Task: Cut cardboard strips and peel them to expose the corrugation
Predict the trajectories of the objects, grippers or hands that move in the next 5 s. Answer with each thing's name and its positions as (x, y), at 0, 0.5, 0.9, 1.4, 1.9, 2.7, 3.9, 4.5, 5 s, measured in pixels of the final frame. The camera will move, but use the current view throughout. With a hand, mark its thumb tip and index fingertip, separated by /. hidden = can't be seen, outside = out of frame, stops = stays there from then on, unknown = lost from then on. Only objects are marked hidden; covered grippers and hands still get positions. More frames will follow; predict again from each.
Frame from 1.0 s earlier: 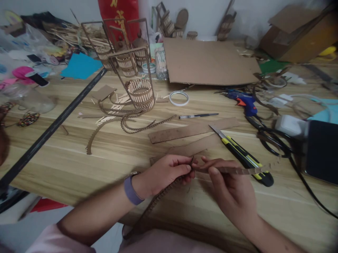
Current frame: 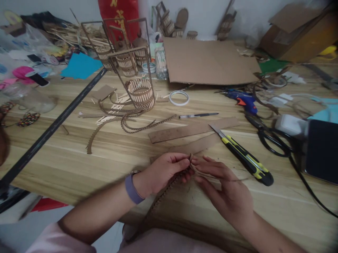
narrow corrugated cardboard strip: (160, 196) (157, 198) (157, 198) (155, 199) (151, 201) (142, 208) (148, 210) (132, 113) (129, 116)
thin peeled paper strip: (232, 180) (253, 181) (266, 173) (275, 156) (290, 158) (287, 144) (209, 164) (232, 140) (308, 75)
left hand: (199, 162)/(195, 170) (203, 165)/(193, 177) (203, 166)/(193, 177) (204, 168)/(194, 180) (194, 167)/(191, 176) (192, 167)/(190, 180) (204, 170)/(191, 179) (132, 116)/(133, 108) (178, 164)/(180, 158)
right hand: (197, 175)/(196, 170) (203, 173)/(201, 175) (205, 171)/(206, 174) (213, 165)/(212, 169) (207, 170)/(205, 172) (213, 164)/(206, 168) (197, 170)/(202, 183) (233, 141)/(223, 141) (288, 88)/(299, 92)

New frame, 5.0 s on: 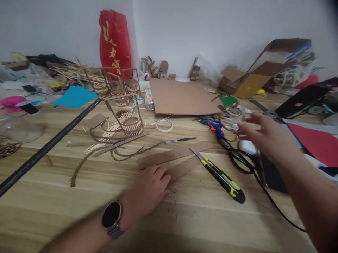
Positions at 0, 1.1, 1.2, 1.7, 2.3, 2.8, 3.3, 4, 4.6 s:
long tapered cardboard strip: (177, 153) (182, 152) (181, 152) (185, 141) (178, 170) (176, 170) stops
yellow and black utility knife: (221, 177) (231, 169) (238, 177) stops
left hand: (165, 190)/(167, 182) (164, 165)/(163, 162) (163, 161)/(162, 156) (153, 145)/(156, 147) (153, 175)/(159, 165) (145, 179)/(153, 168) (144, 174)/(152, 165) (135, 175)/(144, 167) (135, 174)/(144, 168)
right hand: (232, 124)/(240, 125) (221, 170)/(223, 164) (209, 176)/(206, 168) (208, 174)/(207, 170) (204, 175)/(199, 165) (204, 174)/(200, 166) (205, 175)/(200, 167) (205, 176)/(199, 168) (209, 175)/(201, 167)

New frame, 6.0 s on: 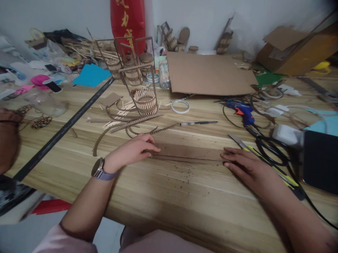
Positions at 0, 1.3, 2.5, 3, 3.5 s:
long tapered cardboard strip: (190, 151) (196, 153) stops
black and clear pen: (198, 123) (198, 123) (271, 136) (227, 166) (230, 166)
left hand: (149, 153)/(160, 152) (179, 152)/(196, 155) (181, 153)/(197, 155) stops
right hand: (226, 163)/(220, 158) (225, 162)/(219, 158) (240, 129)/(239, 132) (200, 160)/(197, 162) (203, 160)/(200, 163)

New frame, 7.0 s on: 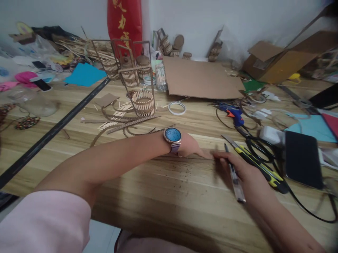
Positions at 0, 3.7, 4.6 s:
black and clear pen: (234, 176) (178, 160) (175, 164)
right hand: (221, 161)/(213, 157) (160, 157)/(159, 160) (157, 160)/(156, 161)

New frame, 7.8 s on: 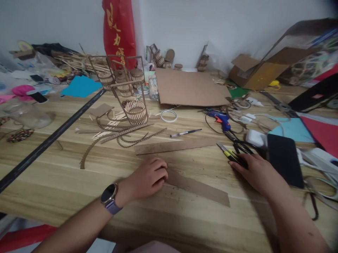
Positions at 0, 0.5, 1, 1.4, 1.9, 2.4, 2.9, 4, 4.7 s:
wide rectangular cardboard strip: (190, 185) (191, 185) (189, 184) (187, 183) (183, 176) (177, 166) (174, 164) (170, 170) (170, 170)
yellow and black utility knife: (240, 162) (236, 163) (232, 170) (229, 179) (223, 183) (220, 186) (215, 178) (189, 172) (190, 173)
left hand: (160, 177)/(165, 180) (161, 178)/(166, 178) (161, 177)/(166, 178) (161, 177)/(167, 178) (161, 172)/(165, 172) (155, 164)/(161, 165) (161, 147)/(167, 145) (178, 152)/(179, 140) (178, 152)/(179, 141)
right hand: (230, 159)/(235, 158) (230, 149)/(224, 150) (224, 158)/(222, 155) (218, 165)/(218, 164) (214, 176)/(211, 167) (214, 184)/(210, 172) (195, 167)/(201, 174) (183, 171)/(182, 170) (183, 171)/(182, 168)

